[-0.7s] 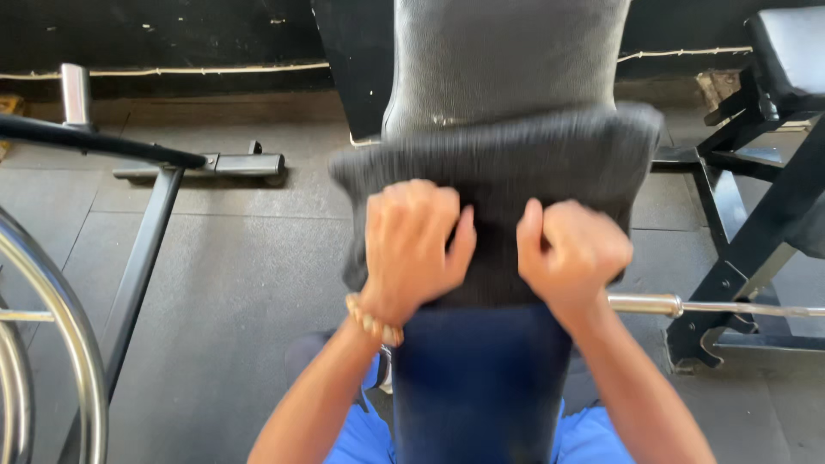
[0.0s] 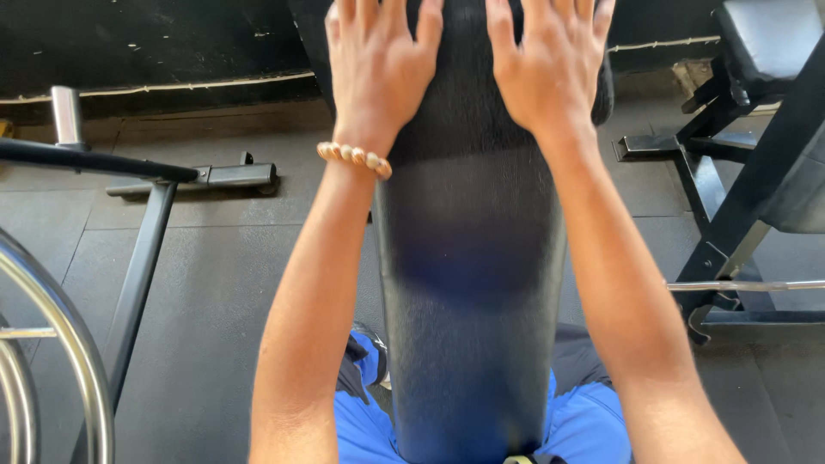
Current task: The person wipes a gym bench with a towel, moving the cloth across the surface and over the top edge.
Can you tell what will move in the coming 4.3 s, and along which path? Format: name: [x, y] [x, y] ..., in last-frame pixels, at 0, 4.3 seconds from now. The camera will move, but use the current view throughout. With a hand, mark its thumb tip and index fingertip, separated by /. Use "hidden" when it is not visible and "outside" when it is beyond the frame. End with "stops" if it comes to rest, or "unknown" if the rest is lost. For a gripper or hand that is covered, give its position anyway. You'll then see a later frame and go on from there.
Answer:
black towel: [464, 45] [462, 181]

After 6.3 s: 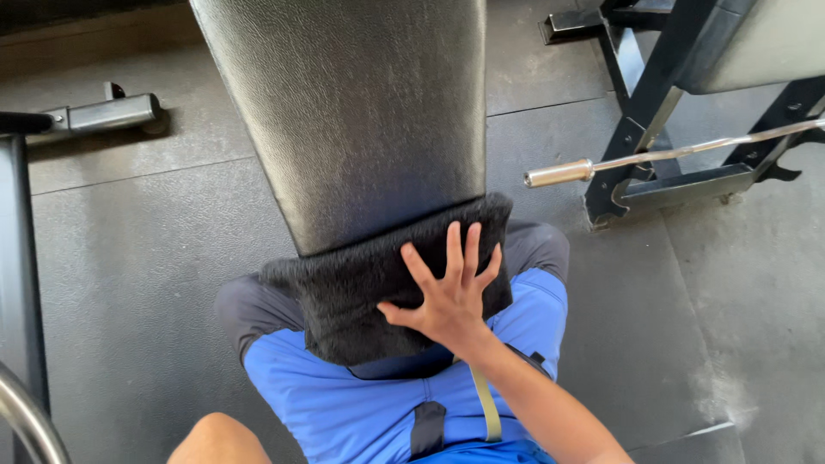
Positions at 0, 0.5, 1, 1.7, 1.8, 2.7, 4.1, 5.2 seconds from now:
black towel: [393, 286] [394, 285] [396, 283] outside outside [410, 319] [365, 140] [364, 133]

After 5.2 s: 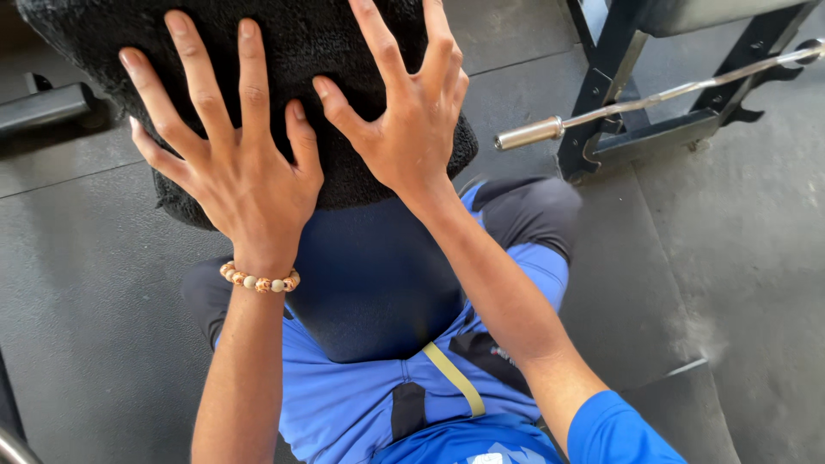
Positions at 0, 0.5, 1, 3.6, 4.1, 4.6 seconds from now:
black towel: [290, 90] outside hidden [380, 272] [362, 193] [336, 79]
left hand: [296, 100]/[244, 29] outside/[167, 98] unknown

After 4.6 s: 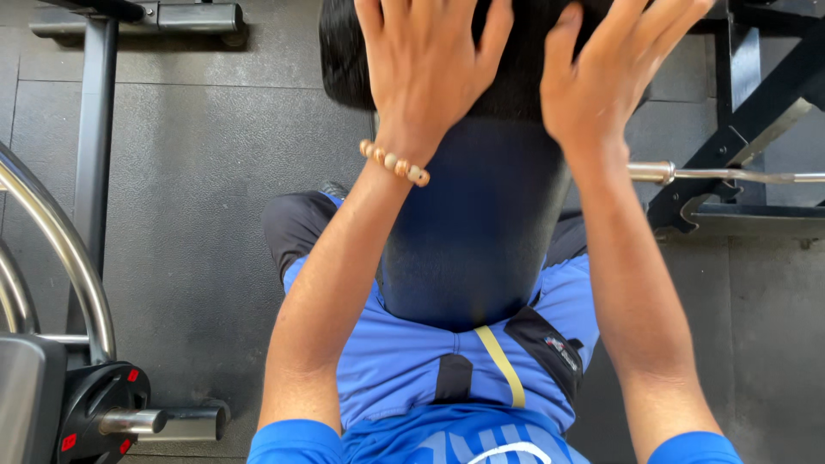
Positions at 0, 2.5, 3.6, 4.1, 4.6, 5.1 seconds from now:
black towel: [516, 52] outside [455, 261] outside outside outside
right hand: [581, 14]/outside outside [463, 265]/[461, 279] outside outside outside

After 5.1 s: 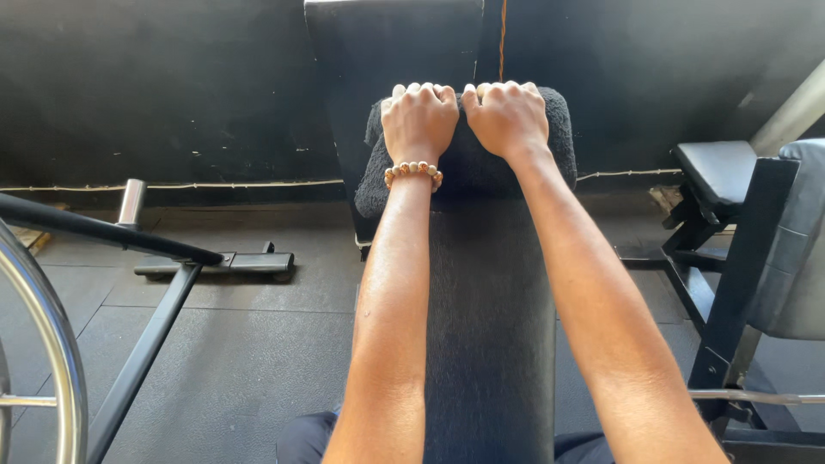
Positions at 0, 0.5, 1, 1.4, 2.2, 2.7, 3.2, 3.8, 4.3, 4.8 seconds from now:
black towel: [464, 144] [465, 212] [464, 383] [465, 367] [467, 305] [467, 267] outside [475, 289] [477, 142] [479, 150]
left hand: [445, 87]/[440, 111] [439, 175]/[432, 143] [440, 355]/[388, 335] [442, 336]/[381, 321] unknown
right hand: [463, 87]/[477, 112] [478, 180]/[482, 148] [488, 361]/[527, 332] [490, 345]/[541, 310] unknown

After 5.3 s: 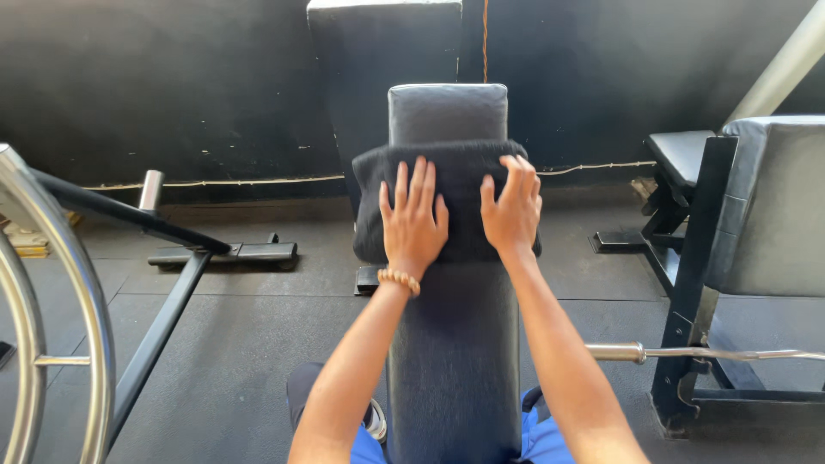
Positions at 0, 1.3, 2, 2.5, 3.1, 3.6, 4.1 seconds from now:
black towel: [451, 202] [452, 145] [449, 114] [453, 185] [462, 383] [466, 256] [450, 111]
left hand: [440, 204]/[434, 169] [446, 142]/[439, 108] [439, 79]/[432, 83] [449, 182]/[440, 147] [459, 393]/[454, 360] unknown
right hand: [489, 186]/[503, 164] [465, 143]/[477, 108] [466, 83]/[472, 82] [477, 189]/[488, 156] [490, 399]/[504, 368] [491, 227]/[509, 205] [469, 70]/[475, 84]

